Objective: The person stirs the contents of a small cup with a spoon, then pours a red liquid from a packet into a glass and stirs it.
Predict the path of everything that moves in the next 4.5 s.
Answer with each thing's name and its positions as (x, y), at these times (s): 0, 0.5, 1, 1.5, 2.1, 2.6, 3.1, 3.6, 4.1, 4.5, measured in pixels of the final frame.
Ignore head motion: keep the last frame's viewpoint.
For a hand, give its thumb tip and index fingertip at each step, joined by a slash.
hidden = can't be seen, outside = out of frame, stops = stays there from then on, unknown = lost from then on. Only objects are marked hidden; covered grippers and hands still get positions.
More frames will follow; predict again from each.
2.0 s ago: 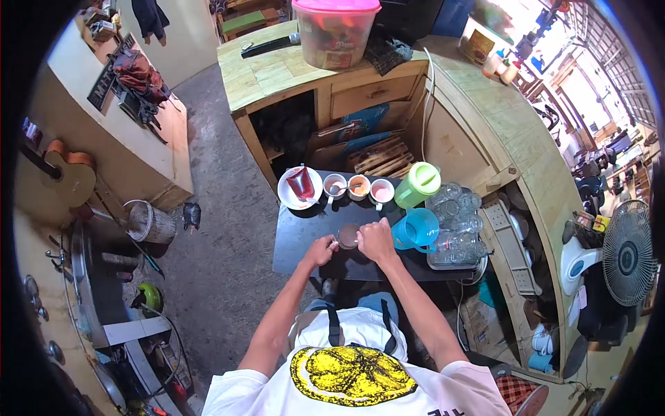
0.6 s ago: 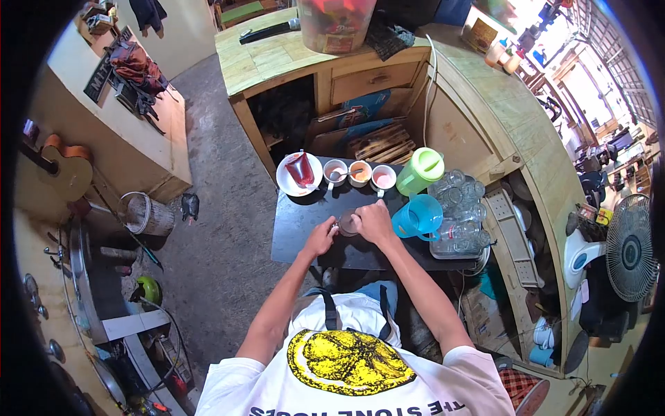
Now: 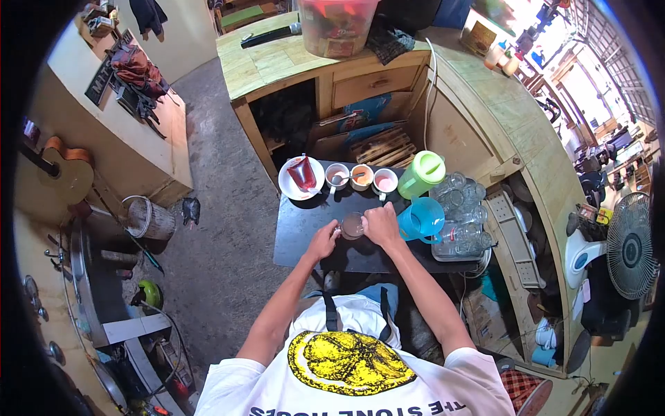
left hand: (338, 231)/(336, 229) (339, 231)/(336, 229) (338, 232)/(337, 228) (338, 230)/(336, 227) (340, 233)/(335, 233) (336, 227)/(338, 233) (337, 225)/(336, 232) (340, 219)/(336, 227) (340, 217)/(337, 226) (342, 214)/(339, 223)

